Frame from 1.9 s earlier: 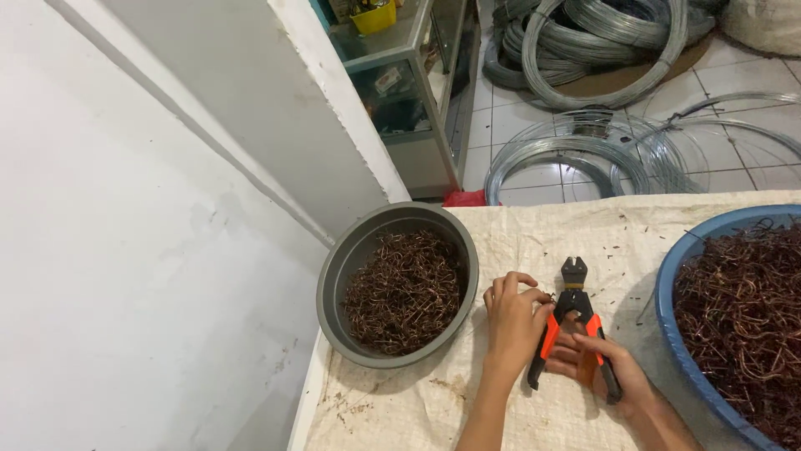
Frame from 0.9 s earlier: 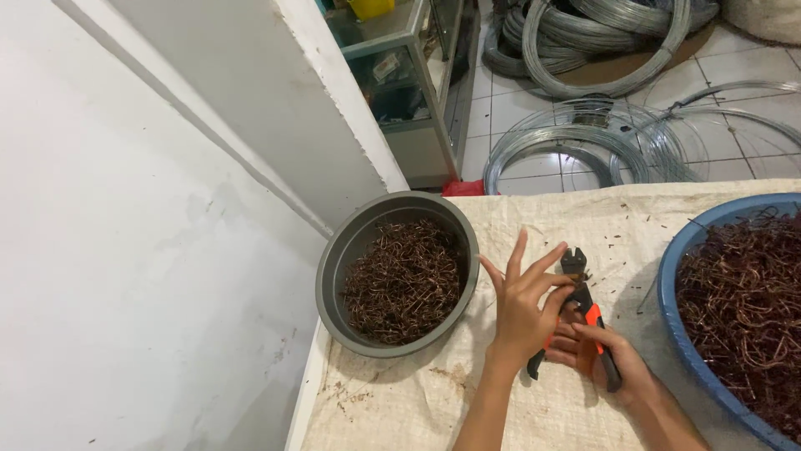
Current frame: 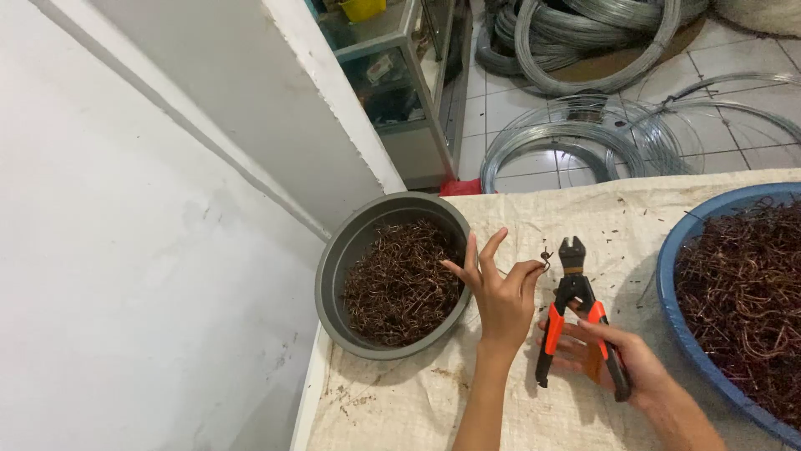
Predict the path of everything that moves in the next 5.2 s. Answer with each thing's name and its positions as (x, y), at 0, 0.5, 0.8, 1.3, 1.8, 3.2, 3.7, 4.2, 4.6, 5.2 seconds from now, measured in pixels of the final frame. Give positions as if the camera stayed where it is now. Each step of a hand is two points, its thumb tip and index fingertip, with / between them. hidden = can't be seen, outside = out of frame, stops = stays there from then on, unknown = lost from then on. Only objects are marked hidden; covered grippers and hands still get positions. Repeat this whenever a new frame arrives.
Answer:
black and orange wire cutters: (574, 296) (584, 307) (590, 300) (598, 292) (594, 299) (581, 299) (581, 322) (601, 298) (580, 312) (567, 309)
small bent copper wire piece: (546, 257) (538, 256) (538, 257) (535, 261) (536, 262) (522, 259) (522, 262) (522, 260) (526, 266) (518, 264)
left hand: (538, 265)/(541, 269) (531, 266)/(531, 267) (529, 265)/(531, 268) (530, 268)/(528, 271) (529, 267)/(528, 270) (515, 266)/(515, 269) (515, 266)/(515, 268) (515, 266)/(515, 268) (522, 269)/(517, 272) (515, 265)/(513, 270)
right hand: (581, 322)/(556, 313) (596, 349)/(593, 299) (590, 330)/(588, 335) (588, 323)/(591, 324) (585, 332)/(587, 333) (587, 332)/(590, 324) (580, 353)/(599, 316) (599, 339)/(596, 338) (575, 347)/(590, 350) (579, 351)/(578, 347)

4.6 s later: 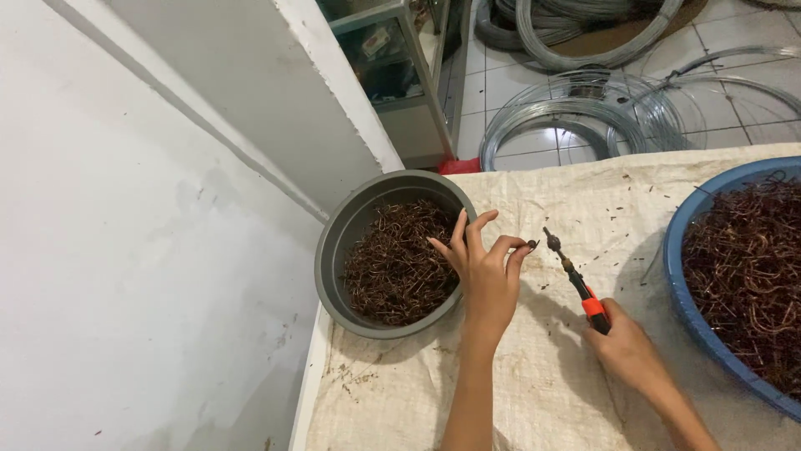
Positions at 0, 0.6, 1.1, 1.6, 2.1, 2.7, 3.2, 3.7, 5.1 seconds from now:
black and orange wire cutters: (583, 291) (570, 288) (569, 273) (558, 233) (558, 235) (565, 233) (538, 245) (554, 236) (559, 244)
small bent copper wire piece: (532, 244) (524, 242) (522, 238) (523, 239) (536, 246) (538, 256) (536, 259) (529, 244) (518, 226)
left hand: (528, 248)/(523, 250) (521, 244)/(518, 249) (517, 242)/(515, 248) (522, 242)/(513, 244) (535, 246)/(527, 247) (533, 256)/(530, 258) (536, 257)/(530, 256) (524, 244)/(520, 245) (510, 232)/(509, 235)
right hand: (578, 325)/(592, 329) (581, 329)/(580, 326) (574, 317)/(568, 312) (561, 278)/(563, 278) (563, 273)/(563, 276) (568, 270)/(568, 271) (538, 284)/(548, 271) (558, 278)/(559, 269) (558, 284)/(561, 270)

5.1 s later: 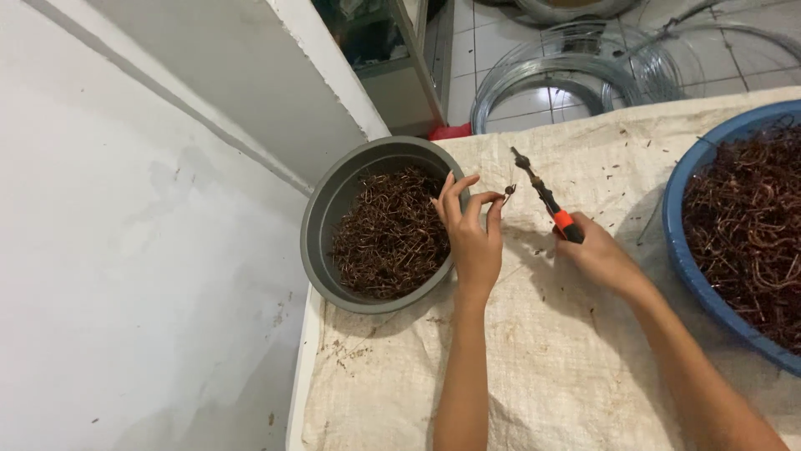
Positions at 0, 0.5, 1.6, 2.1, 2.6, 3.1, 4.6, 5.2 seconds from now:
black and orange wire cutters: (553, 207) (557, 233) stops
right hand: (553, 248)/(557, 233) (568, 274)/(573, 270) (570, 275)/(577, 272) (565, 277)/(571, 273) (569, 280)/(555, 266) (571, 279)/(559, 265) (567, 283)/(563, 255) (568, 280)/(563, 254)

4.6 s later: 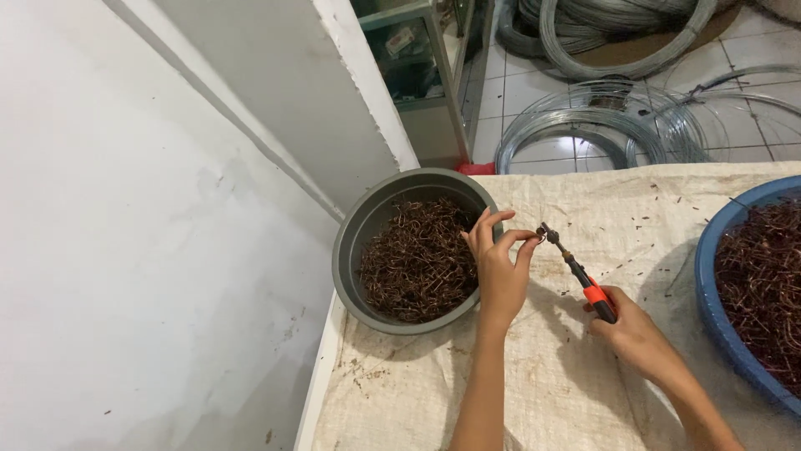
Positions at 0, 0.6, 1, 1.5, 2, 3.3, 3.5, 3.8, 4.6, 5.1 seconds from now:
black and orange wire cutters: (582, 277) (585, 278) (591, 285) (594, 286) (587, 286) (579, 286) (585, 286) (592, 289) (596, 309) (603, 324)
small bent copper wire piece: (541, 232) (543, 234) (550, 235) (553, 234) (551, 236) (542, 238) (548, 242) (557, 242) (569, 246) (581, 260)
left hand: (534, 239)/(535, 239) (538, 240)/(538, 244) (533, 236)/(536, 242) (540, 240)/(540, 247) (541, 239)/(542, 247) (538, 242)/(537, 246) (548, 245)/(545, 251) (556, 249)/(553, 255) (571, 246)/(566, 252) (578, 258)/(573, 260)
right hand: (591, 327)/(588, 298) (593, 323)/(588, 297) (600, 333)/(595, 301) (602, 335)/(601, 298) (596, 333)/(581, 317) (585, 324)/(584, 314) (599, 327)/(585, 322) (578, 314)/(590, 295) (580, 336)/(594, 347) (582, 343)/(608, 363)

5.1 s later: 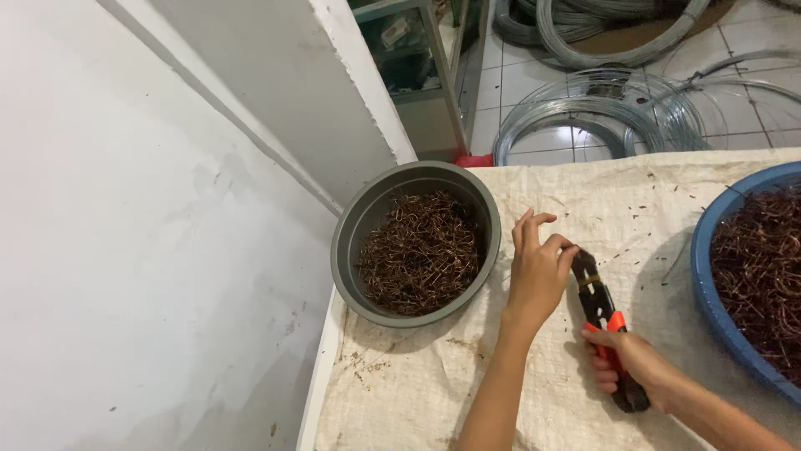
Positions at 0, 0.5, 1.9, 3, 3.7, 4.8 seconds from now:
black and orange wire cutters: (599, 313) (595, 299) (539, 284) (568, 297) (593, 295) (593, 315)
small bent copper wire piece: hidden hidden hidden (511, 239) (542, 251) (604, 202)
left hand: (574, 247)/(570, 250) (573, 240)/(574, 241) (424, 256)/(421, 238) (503, 250)/(495, 246) (540, 252)/(531, 253) (599, 209)/(595, 207)
right hand: (579, 332)/(605, 351) (581, 318)/(569, 321) (538, 316)/(528, 318) (561, 329)/(567, 329) (602, 323)/(615, 317) (581, 348)/(575, 347)

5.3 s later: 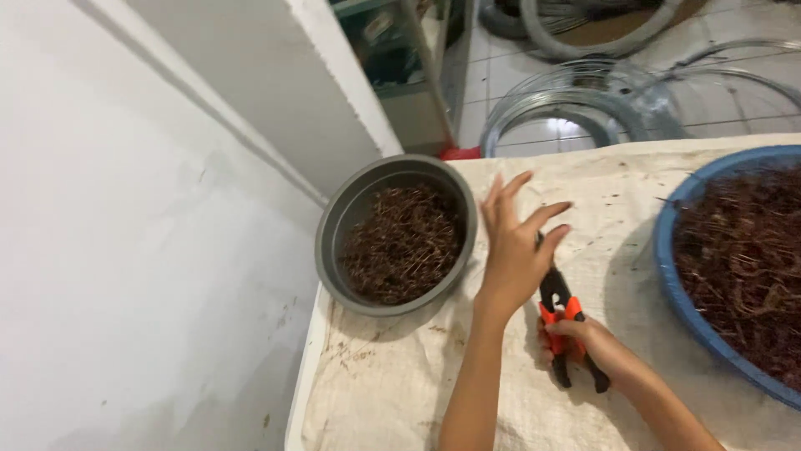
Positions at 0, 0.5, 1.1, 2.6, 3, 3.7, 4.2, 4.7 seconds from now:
black and orange wire cutters: (557, 298) (510, 303) (516, 307) (546, 293) (575, 297) (583, 304) stops
small bent copper wire piece: hidden hidden hidden (475, 239) (527, 251) (538, 244) (545, 243) (537, 246)
left hand: (568, 228)/(569, 208) (421, 253)/(418, 237) (415, 228)/(407, 221) (465, 240)/(466, 246) (527, 245)/(525, 253) (540, 249)/(531, 237) (543, 245)/(538, 235) (532, 244)/(532, 252)
right hand: (545, 328)/(539, 328) (510, 335)/(501, 339) (513, 338)/(508, 345) (544, 323)/(546, 322) (574, 331)/(579, 332) (577, 332)/(581, 335) (570, 333)/(576, 341) (569, 332)/(577, 338)

